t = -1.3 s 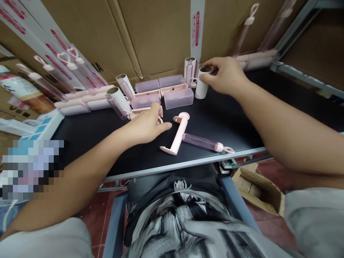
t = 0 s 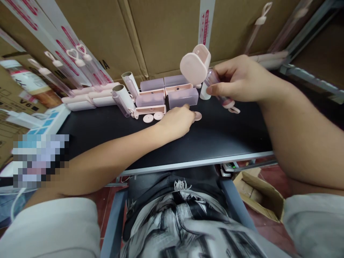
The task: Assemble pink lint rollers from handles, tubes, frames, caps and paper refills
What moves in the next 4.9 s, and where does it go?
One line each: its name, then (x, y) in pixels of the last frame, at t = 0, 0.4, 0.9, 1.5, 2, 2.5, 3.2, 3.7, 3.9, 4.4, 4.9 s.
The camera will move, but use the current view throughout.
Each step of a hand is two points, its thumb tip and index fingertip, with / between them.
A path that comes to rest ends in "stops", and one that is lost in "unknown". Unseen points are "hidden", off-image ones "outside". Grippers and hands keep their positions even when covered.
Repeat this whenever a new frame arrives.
pink roller frame: (196, 64) (199, 57) (179, 99) (174, 109) (174, 105) (180, 93) (193, 105) (179, 107) stops
translucent purple handle tube: (217, 86) (217, 84) (194, 108) (192, 113) (191, 108) (233, 47) (201, 91) (198, 95) (201, 87) (204, 78) (202, 79)
pink heart loop cap: (232, 108) (229, 107) hidden hidden hidden (223, 84) hidden hidden hidden hidden hidden
round pink end cap: (177, 122) (182, 120) (182, 120) (182, 120) (182, 120) (182, 120) (182, 120) (181, 117) (180, 116) (177, 114) (177, 114)
left hand: (193, 119)/(197, 120) (185, 105)/(192, 99) (176, 90)/(186, 99) (193, 106)/(190, 111) (183, 94)/(182, 102) (180, 95)/(177, 99) (182, 104)/(184, 103) (201, 131)/(199, 118) (215, 147)/(202, 119) (208, 139)/(199, 117) (207, 139)/(199, 116)
right hand: (207, 94)/(217, 93) (199, 90)/(218, 88) (186, 115)/(194, 110) (185, 121)/(189, 119) (190, 112)/(192, 111) (207, 71)/(224, 74) (193, 111)/(202, 106) (191, 112)/(200, 109) (191, 104)/(202, 102) (193, 92)/(208, 93) unknown

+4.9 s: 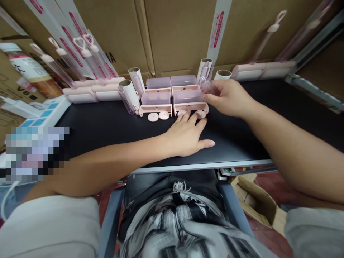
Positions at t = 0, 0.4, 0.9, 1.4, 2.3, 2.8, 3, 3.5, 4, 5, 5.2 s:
translucent purple handle tube: (214, 81) (213, 81) (211, 83) (212, 85) (181, 100) hidden hidden hidden hidden hidden hidden
pink heart loop cap: hidden hidden hidden hidden (201, 103) (188, 117) (190, 118) (188, 122) (196, 130) (192, 131) (193, 132)
left hand: (212, 142)/(204, 119) (188, 114)/(198, 103) (164, 98)/(167, 94) (166, 99)/(169, 91) (175, 100)/(174, 96) (186, 120)/(180, 112) (190, 121)/(180, 115) (199, 127)/(183, 130) (193, 133)/(181, 140) (203, 137)/(192, 143) (196, 129)/(189, 135)

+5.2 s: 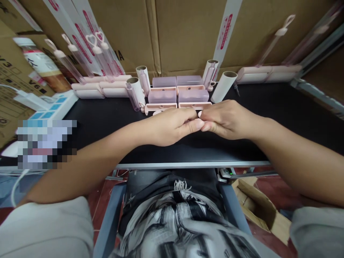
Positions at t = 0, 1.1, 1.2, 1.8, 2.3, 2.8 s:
translucent purple handle tube: hidden (192, 138) (184, 132) (202, 90) (225, 84) (218, 87)
pink heart loop cap: (198, 129) (202, 136) (209, 125) (256, 62) (234, 100) (223, 102)
left hand: (202, 127)/(193, 133) (194, 144)/(185, 136) (192, 139)/(183, 131) (196, 95)/(201, 89) (222, 85)/(226, 66) (215, 89)/(220, 68)
right hand: (200, 133)/(211, 131) (198, 151)/(211, 147) (199, 142)/(211, 139) (241, 61)/(248, 64) (228, 101)/(230, 101) (213, 105)/(220, 101)

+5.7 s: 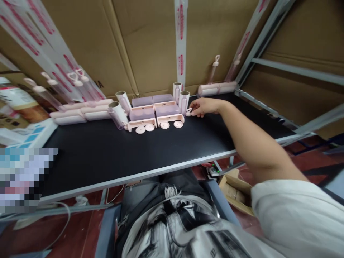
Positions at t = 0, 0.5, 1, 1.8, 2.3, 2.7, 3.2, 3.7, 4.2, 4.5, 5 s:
translucent purple handle tube: (116, 120) (116, 120) (116, 120) (116, 120) (116, 120) (116, 120) (118, 122) (109, 118) (155, 117) (157, 132) (152, 126)
pink heart loop cap: (127, 128) (127, 128) (127, 128) (127, 128) (127, 128) (127, 128) (127, 128) (127, 128) (127, 126) (127, 125) (132, 121)
right hand: (189, 119)/(192, 112) (191, 119)/(193, 111) (200, 101)/(208, 101) (155, 122)/(166, 124) (183, 75)/(189, 84) unknown

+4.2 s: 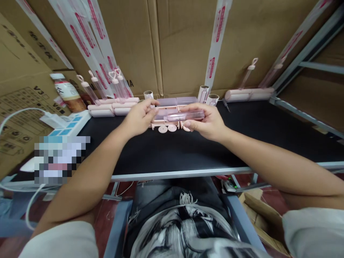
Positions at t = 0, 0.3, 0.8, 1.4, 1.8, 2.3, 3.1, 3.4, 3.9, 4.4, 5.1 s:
translucent purple handle tube: (185, 115) (184, 131) (179, 125) (181, 128) (182, 133) (182, 138) (180, 143) (180, 143) (184, 143) stops
pink heart loop cap: (150, 123) (149, 122) (160, 117) (169, 126) (171, 131) (172, 136) (166, 143) stops
white paper refill roll: (145, 110) (145, 110) (145, 110) (145, 110) (145, 110) (145, 110) (145, 110) (145, 112) (143, 102) (185, 101) (184, 106)
left hand: (162, 111)/(160, 110) (149, 122)/(151, 119) (161, 114)/(151, 118) (176, 128)/(165, 127) (178, 134)/(167, 140) (174, 137)/(169, 141) (163, 141)/(156, 141) (143, 108)/(144, 103) (140, 96)/(134, 99) (165, 120)/(162, 111) (164, 131)/(160, 131)
right hand: (180, 126)/(178, 114) (179, 135)/(183, 133) (176, 134)/(182, 132) (173, 134)/(171, 130) (176, 139)/(175, 136) (175, 143)/(177, 140) (176, 148)/(175, 144) (176, 150)/(172, 142) (176, 125)/(174, 116) (186, 115)/(187, 95) (188, 115)/(188, 95)

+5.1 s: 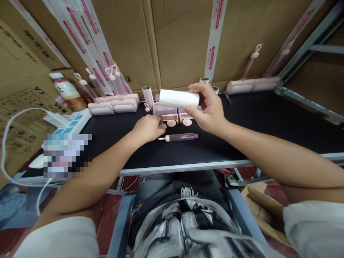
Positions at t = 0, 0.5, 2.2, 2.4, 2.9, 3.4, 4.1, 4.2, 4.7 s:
white paper refill roll: (180, 99) (179, 100) (173, 126) (173, 124) (179, 117) (179, 116) (180, 117) (182, 115) (185, 114)
round pink end cap: (162, 125) (162, 126) (167, 113) (167, 108) (178, 99) (176, 98) (174, 101) (177, 97) (183, 95)
left hand: (163, 127)/(159, 127) (164, 128)/(160, 126) (168, 110)/(165, 111) (158, 105)/(164, 104) (173, 124)/(167, 96) (172, 122)/(167, 95) (169, 119)/(172, 98) (167, 117)/(170, 95) (161, 125)/(173, 118)
right hand: (184, 109)/(185, 88) (185, 108)/(185, 90) (174, 143)/(164, 108) (175, 141)/(167, 106) (177, 134)/(174, 93) (177, 132)/(177, 93) (178, 133)/(173, 97) (179, 130)/(177, 95) (182, 129)/(180, 95)

